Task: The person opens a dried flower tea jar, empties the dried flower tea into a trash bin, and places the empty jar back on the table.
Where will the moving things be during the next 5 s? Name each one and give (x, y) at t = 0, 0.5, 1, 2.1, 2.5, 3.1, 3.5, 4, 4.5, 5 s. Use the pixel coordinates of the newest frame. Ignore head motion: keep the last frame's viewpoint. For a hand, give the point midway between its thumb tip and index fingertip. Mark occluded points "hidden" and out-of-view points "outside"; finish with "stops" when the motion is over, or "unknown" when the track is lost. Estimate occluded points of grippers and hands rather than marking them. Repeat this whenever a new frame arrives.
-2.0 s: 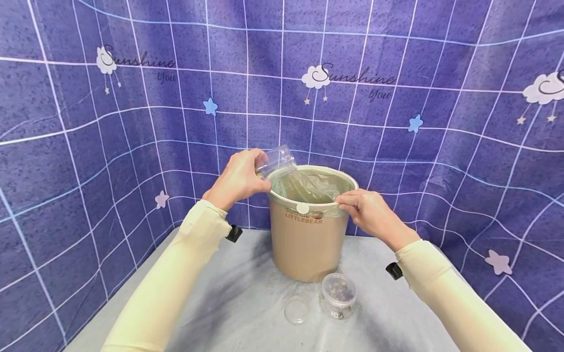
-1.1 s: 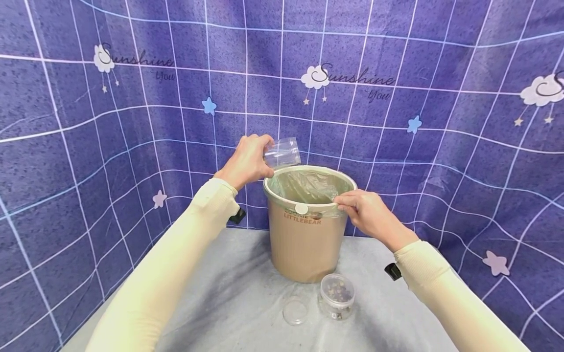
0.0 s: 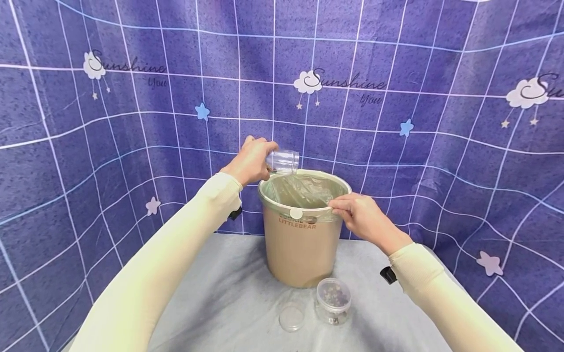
tall clear plastic jar: (281, 161) (284, 164) (284, 167) (285, 172) (286, 172) (287, 173) (287, 172) (287, 169) (289, 163) (286, 158)
left hand: (266, 165) (269, 163) (270, 162) (278, 163) (278, 162) (277, 161) (277, 161) (275, 161) (275, 158) (271, 160)

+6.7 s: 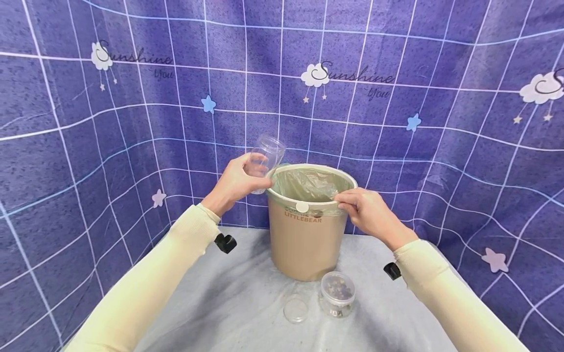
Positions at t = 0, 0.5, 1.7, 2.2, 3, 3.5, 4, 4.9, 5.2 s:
tall clear plastic jar: (265, 161) (259, 170) (260, 223) (262, 247) (263, 279) (264, 285) stops
left hand: (263, 172) (259, 180) (263, 232) (264, 257) (264, 287) (267, 293) (266, 297) (264, 288) (260, 275)

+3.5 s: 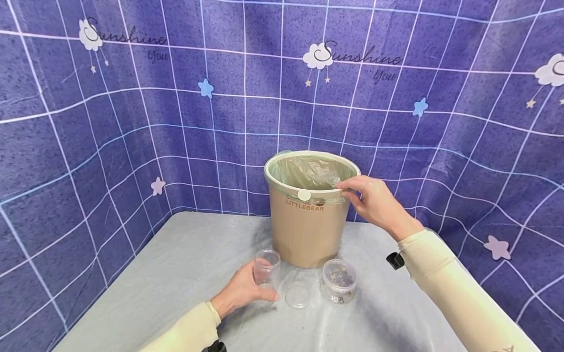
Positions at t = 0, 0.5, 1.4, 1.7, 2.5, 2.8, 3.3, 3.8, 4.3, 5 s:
left hand: (268, 282) (268, 286) (265, 277) (261, 264) (276, 247) (294, 252) (312, 264) (322, 276) (323, 279) (328, 281)
right hand: (335, 190) (336, 190) (336, 190) (338, 186) (350, 187) (358, 190) (367, 197) (378, 206) (381, 215) (382, 226)

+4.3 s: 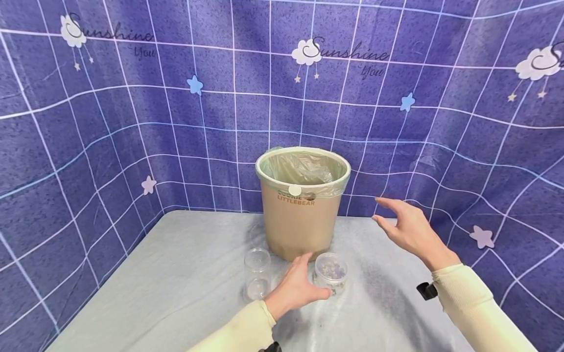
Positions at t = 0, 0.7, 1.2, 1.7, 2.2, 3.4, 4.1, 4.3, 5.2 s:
short clear jar of dried flower tea: (330, 275) (330, 274) (330, 274) (330, 274) (331, 274) (328, 254) (309, 238) (308, 238) (304, 240)
clear screw lid of the short jar: (331, 266) (331, 266) (331, 266) (331, 266) (332, 266) (332, 247) (319, 231) stops
left hand: (315, 273) (319, 275) (323, 277) (325, 278) (324, 278) (323, 260) (303, 242) stops
right hand: (370, 209) (372, 220) (369, 232) (368, 236) (366, 237) (369, 212) (349, 209) (341, 213) (307, 231)

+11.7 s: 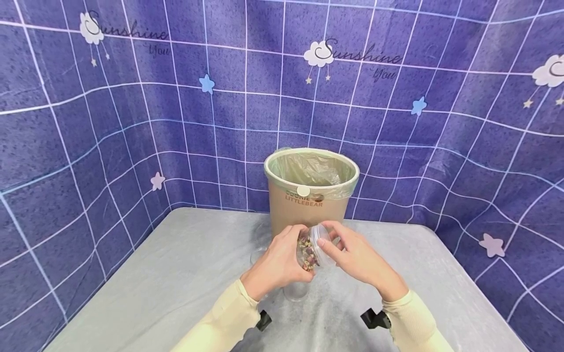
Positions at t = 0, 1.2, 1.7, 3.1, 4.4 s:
right hand: (313, 234) (312, 235) (313, 236) (314, 242) (317, 247)

